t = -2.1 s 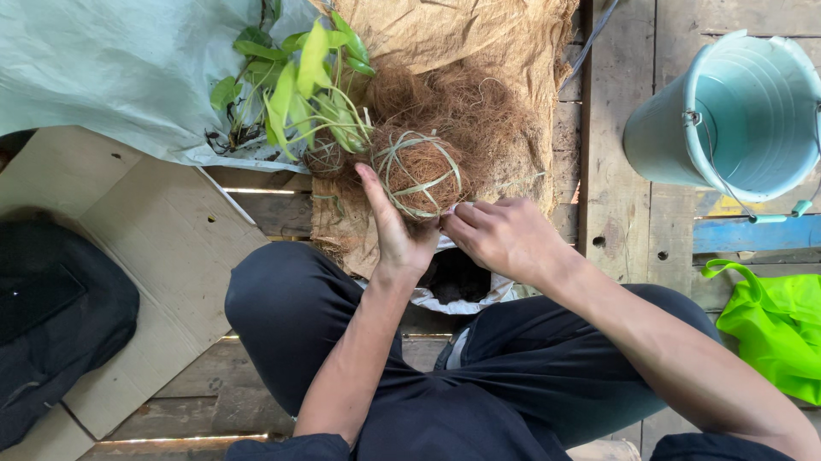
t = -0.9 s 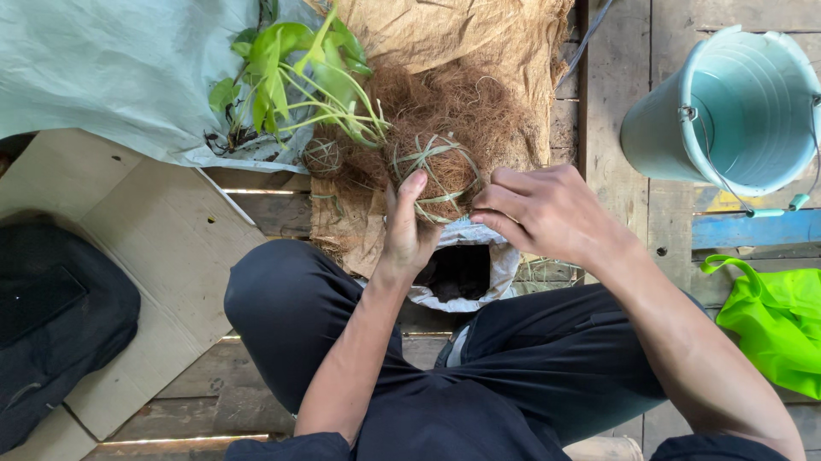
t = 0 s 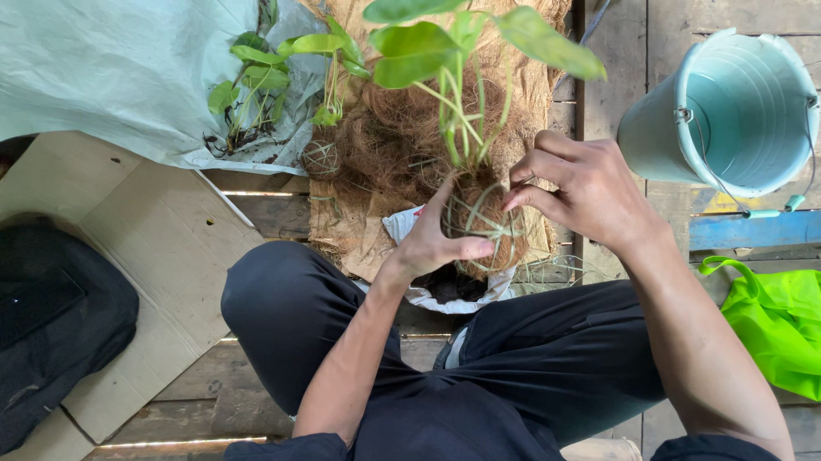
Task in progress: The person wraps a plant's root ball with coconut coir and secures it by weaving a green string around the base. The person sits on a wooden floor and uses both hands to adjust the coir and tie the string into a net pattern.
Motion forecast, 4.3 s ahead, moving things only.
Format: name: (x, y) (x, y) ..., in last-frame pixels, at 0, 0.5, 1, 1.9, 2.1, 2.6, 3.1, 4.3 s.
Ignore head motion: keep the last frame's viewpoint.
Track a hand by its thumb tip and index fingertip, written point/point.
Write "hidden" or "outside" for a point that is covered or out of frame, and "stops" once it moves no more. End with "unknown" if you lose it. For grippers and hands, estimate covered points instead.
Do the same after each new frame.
leafy plant with coir-wrapped root ball: (482, 220) (486, 230) (482, 224) (431, 181) (429, 183) (441, 195) (452, 209) (471, 218)
pale green string: (489, 220) (493, 230) (489, 224) (452, 165) (458, 150) (449, 185) (456, 205) (479, 212)
left hand: (488, 249)/(484, 174) (484, 258)/(482, 178) (472, 243)/(477, 184) (402, 162)/(430, 150) (396, 162)/(424, 154) (413, 178)/(444, 165) (420, 195)/(459, 176) (457, 207)/(476, 185)
right hand: (504, 206)/(519, 179) (512, 205)/(526, 179) (495, 206)/(510, 177) (513, 179)/(528, 195) (553, 103)/(558, 146) (526, 111)/(521, 139) (499, 138)/(500, 114) (499, 102)/(477, 88)

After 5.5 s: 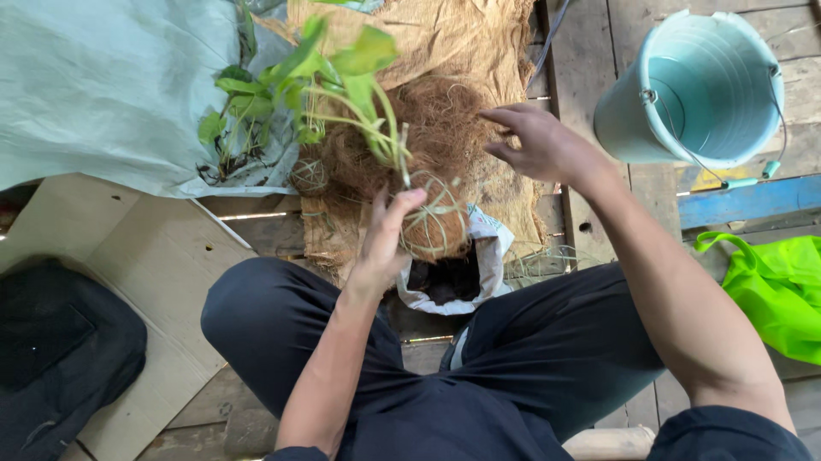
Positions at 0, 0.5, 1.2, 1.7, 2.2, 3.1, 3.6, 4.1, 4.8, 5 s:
leafy plant with coir-wrapped root ball: (431, 215) (438, 224) (451, 241) (442, 224) (451, 236) (431, 215) (417, 211) (433, 226) (470, 223) (459, 219)
pale green string: (434, 211) (443, 230) (455, 243) (453, 220) (459, 229) (453, 205) (444, 198) (453, 218) (477, 218) (465, 212)
left hand: (418, 194)/(423, 181) (451, 218)/(442, 178) (460, 236)/(439, 192) (447, 214)/(440, 179) (437, 211)/(441, 181) (398, 212)/(442, 200) (379, 202)/(431, 188) (414, 226)/(446, 192) (477, 242)/(455, 182) (470, 231)/(443, 180)
right hand: (487, 148)/(484, 115) (459, 183)/(439, 183) (471, 213)/(457, 200) (477, 184)/(473, 177) (478, 191)/(470, 189) (500, 148)/(507, 146) (514, 149)/(523, 144) (487, 156)/(489, 152) (490, 167)/(482, 150) (482, 172)/(477, 156)

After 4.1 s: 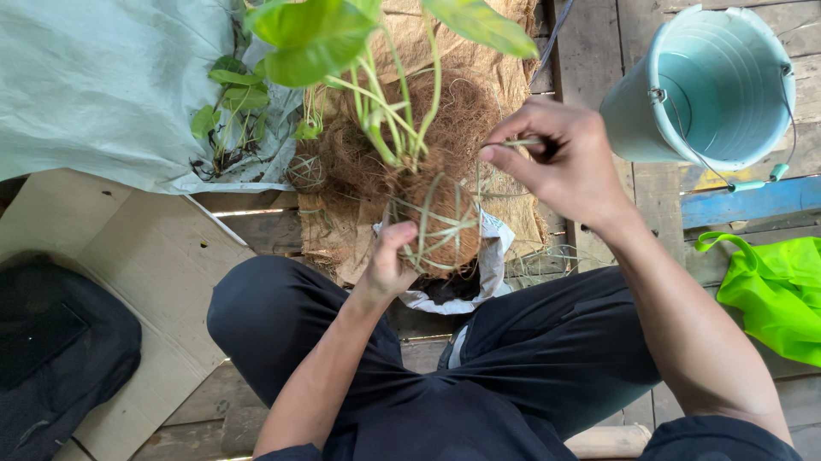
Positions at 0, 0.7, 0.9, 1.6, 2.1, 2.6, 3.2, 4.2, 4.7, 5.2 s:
leafy plant with coir-wrapped root ball: (434, 223) (471, 221) (460, 216) (441, 199) (407, 183) (401, 179) (374, 178) (397, 164) (402, 184) (356, 177)
pale green string: (454, 215) (478, 216) (466, 210) (445, 191) (410, 174) (404, 171) (383, 183) (406, 169) (418, 183) (373, 179)
left hand: (413, 223)/(447, 188) (478, 241)/(457, 178) (471, 229)/(445, 175) (464, 203)/(424, 165) (412, 185)/(393, 167) (396, 181)/(367, 177) (361, 181)/(355, 169) (367, 199)/(368, 172) (407, 221)/(381, 170) (350, 180)/(334, 173)
right hand: (490, 152)/(493, 148) (493, 164)/(485, 146) (484, 169)/(480, 152) (463, 180)/(464, 167) (439, 201)/(428, 180) (433, 205)/(418, 169) (425, 206)/(421, 203) (446, 183)/(447, 211) (457, 181)/(460, 218) (424, 209)/(418, 189)

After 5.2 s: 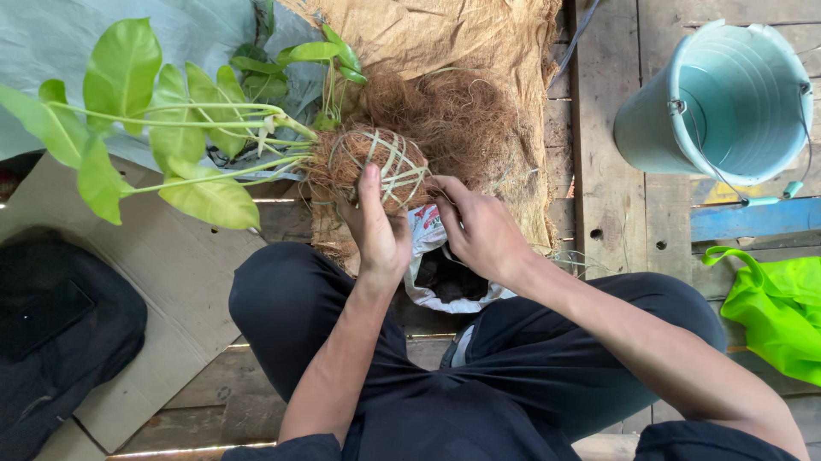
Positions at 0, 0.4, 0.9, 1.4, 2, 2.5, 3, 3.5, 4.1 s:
leafy plant with coir-wrapped root ball: (372, 169) (368, 174) (417, 153) (420, 165) (403, 165) (405, 166) (414, 169) (444, 179) (464, 210)
pale green string: (390, 172) (387, 175) (422, 161) (424, 169) (411, 172) (412, 171) (423, 173) (444, 179) (464, 208)
left hand: (368, 171)/(350, 164) (367, 174)/(339, 169) (403, 187)/(382, 143) (401, 176)/(391, 140) (372, 171)/(392, 156) (391, 185)/(376, 158) (409, 179)/(388, 129) (479, 213)/(410, 140) (433, 198)/(466, 176)
right hand: (440, 204)/(434, 184) (429, 223)/(430, 189) (443, 192)/(462, 188) (450, 180)/(462, 196) (470, 175)/(469, 194) (463, 197)/(469, 211) (470, 184)/(471, 197) (447, 198)/(480, 199) (476, 226)/(506, 197)

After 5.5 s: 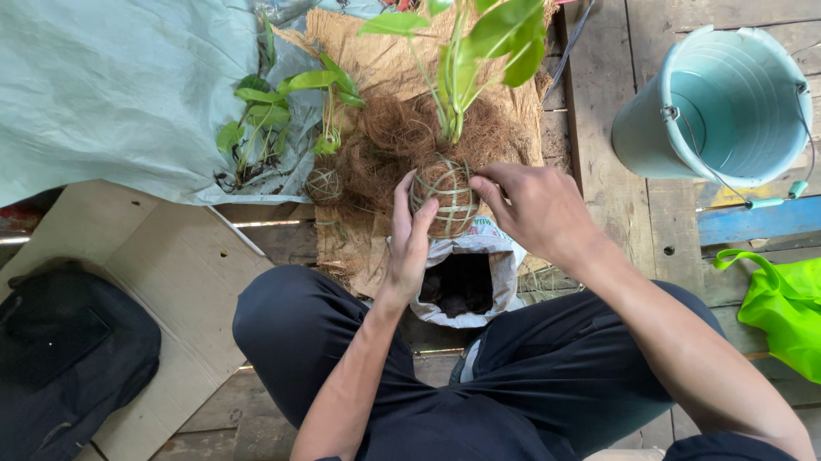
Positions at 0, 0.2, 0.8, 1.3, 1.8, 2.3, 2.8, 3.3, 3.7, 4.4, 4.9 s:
leafy plant with coir-wrapped root ball: (444, 192) (452, 187) (481, 177) (491, 220) (509, 150) (484, 105) (488, 97) (468, 87) (473, 81) (475, 72) (495, 70)
pale green string: (446, 195) (452, 189) (481, 181) (490, 225) (512, 150) (489, 112) (500, 96) (478, 86) (479, 75) (485, 69) (498, 77)
left hand: (431, 202)/(421, 169) (440, 220)/(421, 169) (450, 228)/(441, 171) (473, 267)/(454, 179) (496, 175)/(536, 138) (487, 149)/(479, 69) (494, 146)/(483, 67) (491, 111)/(466, 78) (497, 96)/(471, 67) (489, 75)/(462, 60) (476, 92)/(459, 55)
right hand: (472, 186)/(481, 179) (453, 202)/(489, 173) (464, 231)/(507, 143) (504, 269)/(529, 180) (520, 191)/(523, 123) (542, 110)/(545, 63) (577, 70)/(568, 55) (516, 118)/(513, 77) (510, 123)/(519, 70) (523, 109)/(528, 69) (485, 137)/(552, 47)

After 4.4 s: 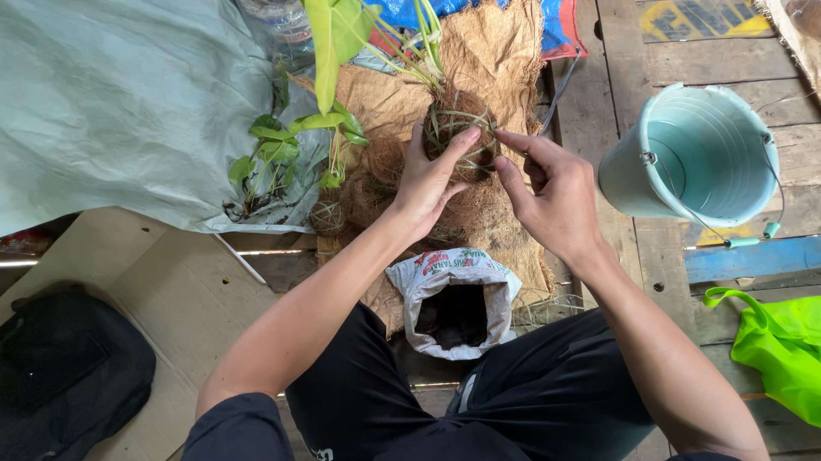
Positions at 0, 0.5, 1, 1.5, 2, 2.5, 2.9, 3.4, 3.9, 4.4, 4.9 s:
leafy plant with coir-wrapped root ball: (459, 132) (475, 132) (520, 118) (456, 160) (448, 157) (428, 145) (430, 140) (436, 117) (436, 110) (466, 94) (502, 95)
pale green string: (467, 131) (478, 137) (520, 119) (460, 163) (459, 157) (441, 147) (442, 141) (440, 117) (443, 107) (472, 96) (504, 100)
left hand: (470, 136)/(449, 121) (458, 150)/(446, 117) (448, 148)/(449, 109) (441, 146)/(460, 148) (440, 149)/(441, 144) (422, 133)/(418, 129) (425, 125)/(415, 120) (412, 91)/(432, 91) (414, 80)/(438, 88) (470, 120)/(435, 74) (457, 117)/(465, 83)
right hand: (499, 165)/(502, 132) (467, 187)/(521, 115) (534, 152)/(548, 108) (479, 196)/(491, 147) (515, 161)/(502, 150) (506, 167)/(491, 159) (487, 178)/(475, 156) (455, 192)/(471, 124) (451, 194)/(467, 132) (475, 161)/(495, 126) (477, 134)/(509, 117)

